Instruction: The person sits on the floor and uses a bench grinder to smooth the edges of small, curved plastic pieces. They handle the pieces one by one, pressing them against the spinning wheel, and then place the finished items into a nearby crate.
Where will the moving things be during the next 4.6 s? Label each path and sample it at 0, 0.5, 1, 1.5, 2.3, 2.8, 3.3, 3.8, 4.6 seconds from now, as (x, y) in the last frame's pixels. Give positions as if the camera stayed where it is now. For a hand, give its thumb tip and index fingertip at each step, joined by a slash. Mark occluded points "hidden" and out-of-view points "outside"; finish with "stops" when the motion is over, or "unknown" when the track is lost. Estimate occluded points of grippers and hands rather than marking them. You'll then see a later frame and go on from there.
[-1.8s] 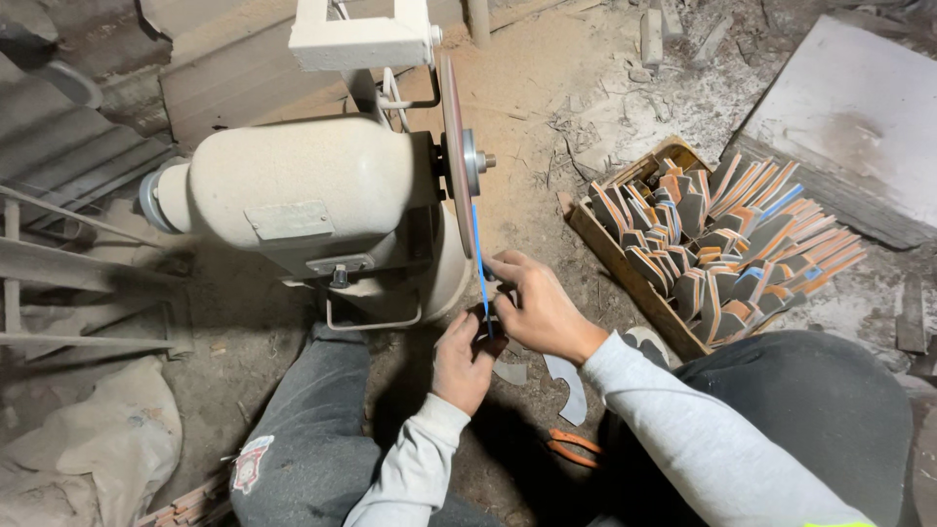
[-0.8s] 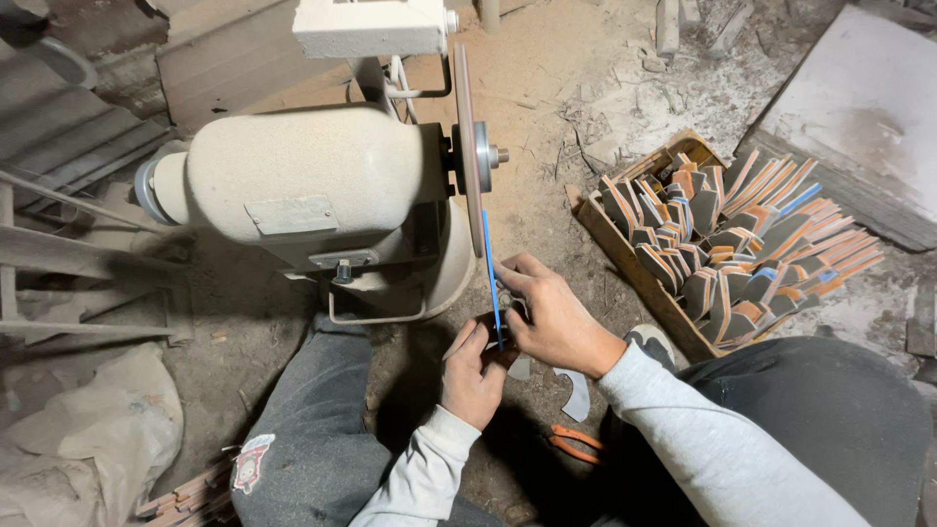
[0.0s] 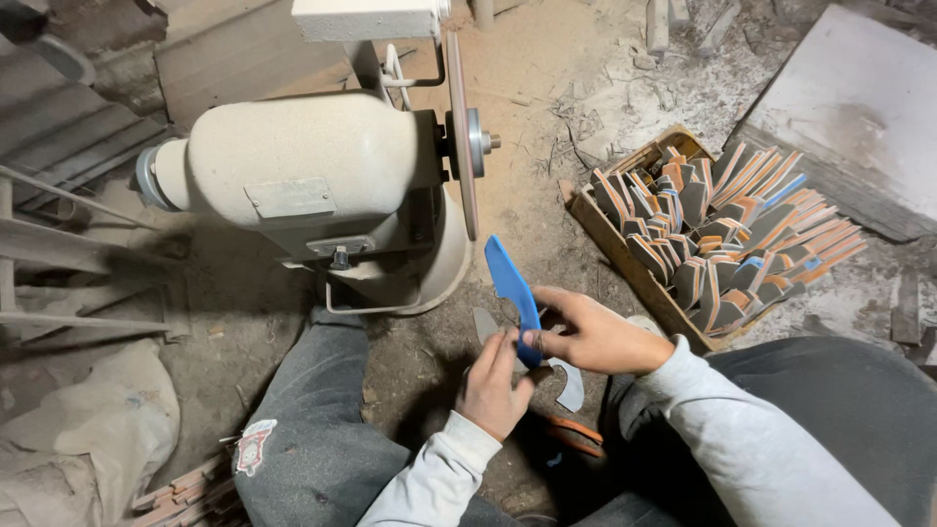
blue curved plastic piece: (520, 297) (520, 283) (479, 238) (486, 281) (477, 238) (518, 273) (488, 240) (478, 226) (487, 226)
left hand: (539, 374)/(516, 333) (505, 326)/(492, 278) (486, 278)/(492, 266) (493, 339)/(472, 302) (487, 298)/(491, 281) (485, 314)/(456, 262) (507, 296)/(505, 280) (492, 268)/(487, 255) (502, 284)/(503, 269)
right hand: (537, 341)/(518, 301) (537, 261)/(531, 253) (498, 240)/(475, 195) (536, 305)/(501, 279) (499, 262)/(478, 223) (544, 289)/(541, 284) (503, 244)/(489, 230) (502, 232)/(475, 200) (508, 241)/(486, 215)

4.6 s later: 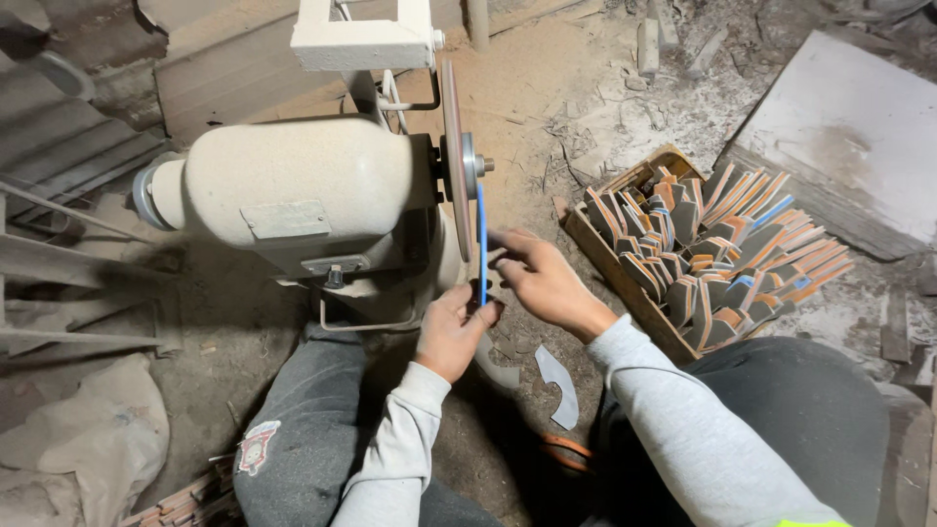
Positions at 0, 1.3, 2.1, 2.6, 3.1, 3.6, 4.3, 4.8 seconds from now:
blue curved plastic piece: (483, 246) (510, 291) (480, 303) (513, 315) (546, 358) (522, 323) (548, 383) (535, 335)
left hand: (497, 304)/(498, 288) (512, 358)/(486, 315) (497, 374)/(494, 348) (497, 382)/(482, 338) (467, 366)/(448, 330) (483, 382)/(470, 366) (513, 379)/(522, 391) (551, 374)/(513, 321)
right hand: (504, 262)/(482, 235) (515, 291)/(507, 279) (509, 323)/(481, 289) (521, 314)/(521, 312) (545, 338)/(546, 343) (531, 311)/(529, 312) (558, 353)/(536, 321) (524, 303)/(534, 300)

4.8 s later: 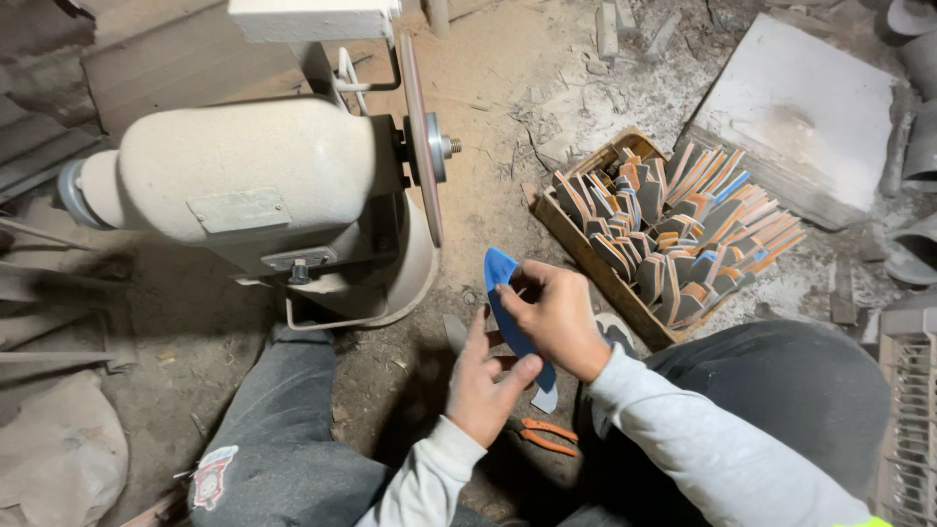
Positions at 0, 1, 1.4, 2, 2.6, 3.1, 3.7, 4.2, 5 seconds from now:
blue curved plastic piece: (512, 322) (450, 273) (452, 313) (483, 331) (544, 346) (551, 369) stops
white and grey curved plastic piece: (457, 334) (457, 334) (457, 334) (457, 334) (457, 334) (452, 332) (477, 266) (452, 242) (449, 221)
left hand: (531, 360)/(489, 309) (441, 298)/(457, 264) (453, 362)/(432, 307) (451, 340)/(459, 308) (447, 345)/(436, 315) (437, 343)/(424, 314) (485, 321)/(486, 307) (468, 287)/(467, 266) (460, 262)/(463, 253)
right hand: (500, 289)/(510, 286) (466, 255)/(444, 218) (503, 334)/(468, 310) (506, 329)/(505, 317) (511, 373)/(514, 344) (481, 349)/(480, 342) (485, 240)/(482, 204) (475, 234)/(446, 192) (470, 215)/(444, 178)

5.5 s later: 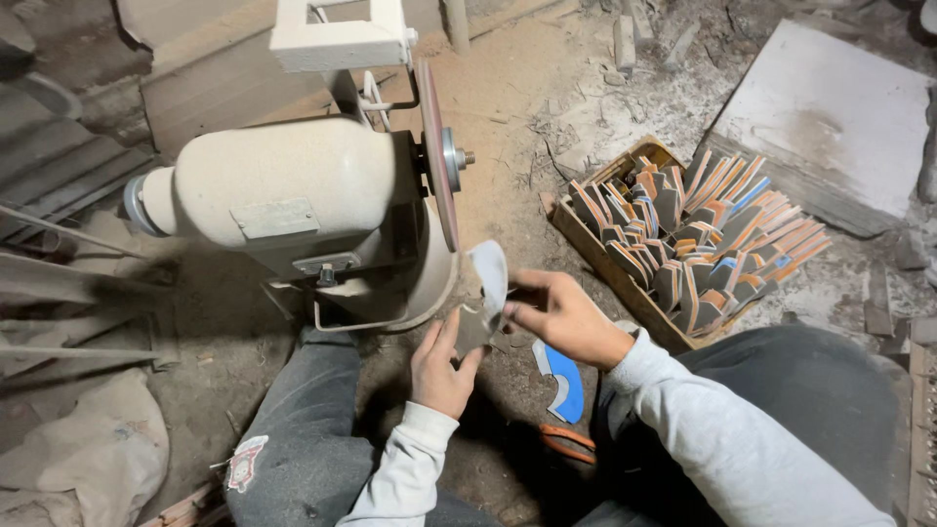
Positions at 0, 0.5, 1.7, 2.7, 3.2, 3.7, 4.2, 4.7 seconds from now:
white and grey curved plastic piece: (490, 296) (457, 223) (474, 249) (464, 283) (448, 247) (441, 283) (436, 250) (470, 340)
left hand: (478, 350)/(457, 310) (472, 272)/(473, 275) (497, 318)/(481, 302) (494, 341)/(463, 303) (479, 323)/(489, 312) (488, 340)/(476, 310) (468, 296)/(481, 290) (471, 355)/(466, 299)
right hand: (509, 312)/(489, 288) (482, 237)/(458, 198) (493, 252)/(485, 234) (505, 298)/(477, 279) (480, 283)/(458, 248) (496, 303)/(472, 271) (477, 271)/(458, 244) (533, 314)/(512, 306)

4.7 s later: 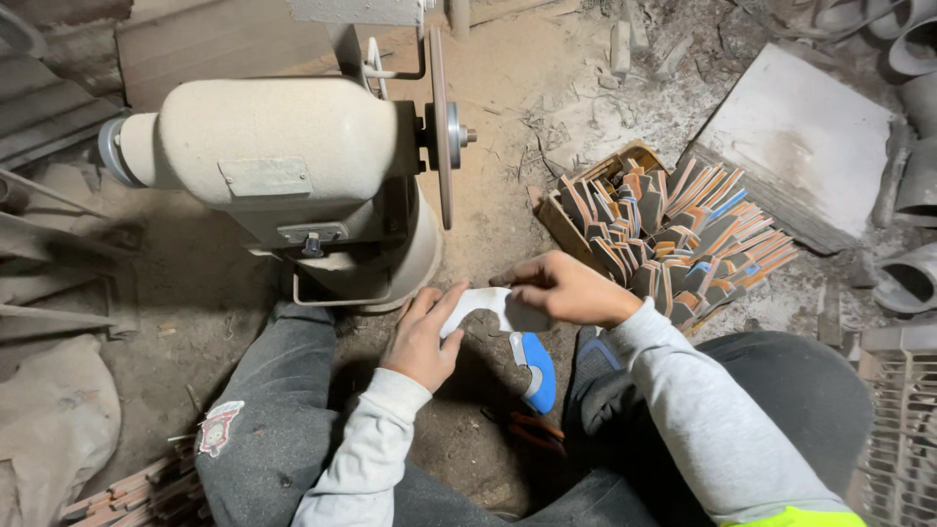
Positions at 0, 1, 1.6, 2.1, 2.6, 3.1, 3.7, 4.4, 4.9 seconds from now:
white and grey curved plastic piece: (483, 300) (493, 260) (456, 211) (488, 277) (459, 235) (490, 290) (455, 205) (477, 318) (462, 330)
left hand: (459, 333)/(460, 276) (509, 314)/(499, 279) (469, 243)/(473, 231) (475, 335)/(452, 288) (476, 301)/(474, 277) (451, 335)/(441, 291) (468, 238)/(471, 236) (458, 351)/(450, 305) (461, 328)/(467, 313)
right hand: (525, 297)/(504, 288) (499, 278)/(515, 274) (480, 218)/(460, 174) (528, 299)/(503, 265) (477, 249)/(461, 201) (544, 286)/(532, 230) (474, 208)/(461, 161) (518, 326)/(491, 271) (479, 353)/(491, 333)

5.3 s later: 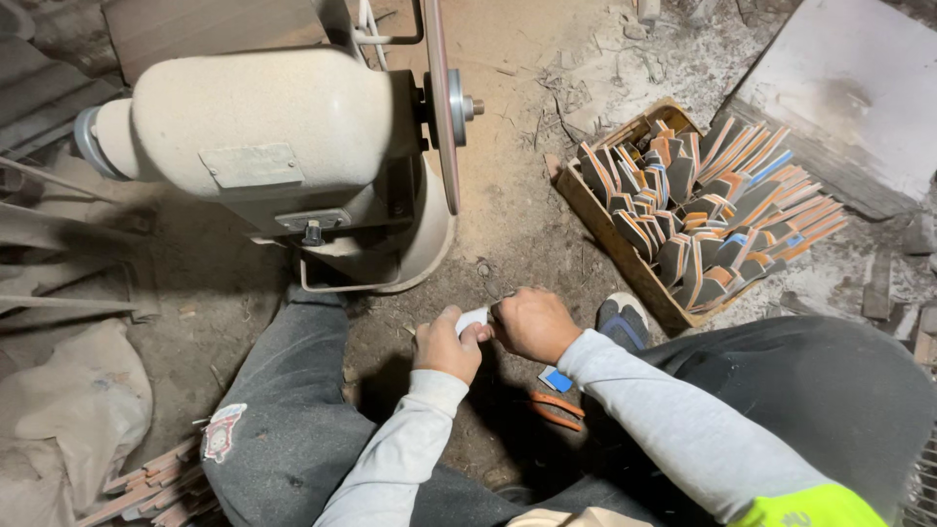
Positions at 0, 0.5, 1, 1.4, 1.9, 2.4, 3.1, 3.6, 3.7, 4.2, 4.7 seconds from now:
blue curved plastic piece: (561, 379) (561, 379) (561, 379) (528, 300) (423, 380) (427, 363) (687, 48) (666, 22) (654, 5) (642, 27) (622, 27)
white and grey curved plastic piece: (476, 318) (482, 289) (542, 329) (543, 320) (461, 318) (464, 305) (684, 113) (659, 109) (646, 94) (641, 117) (622, 118)
white curved plastic piece: (548, 376) (548, 376) (547, 341) (547, 325) (463, 317) (469, 307) (697, 89) (671, 84) (659, 67) (652, 90) (631, 92)
left hand: (477, 327)/(464, 322) (448, 286)/(440, 285) (482, 322)/(462, 307) (482, 323)/(462, 310) (451, 294)/(441, 295) (464, 292)/(462, 279) (532, 308)/(523, 298) (530, 312)/(520, 295) (527, 315)/(517, 296) (525, 326)/(515, 306) (519, 327)/(507, 306)
right hand: (488, 331)/(509, 325) (509, 310)/(513, 302) (545, 351)/(575, 336) (541, 347)/(571, 334) (488, 347)/(482, 320) (480, 323)/(475, 300) (691, 142)/(695, 117) (664, 135)/(673, 109) (651, 122)/(658, 94) (659, 137)/(657, 112) (646, 135)/(637, 117)

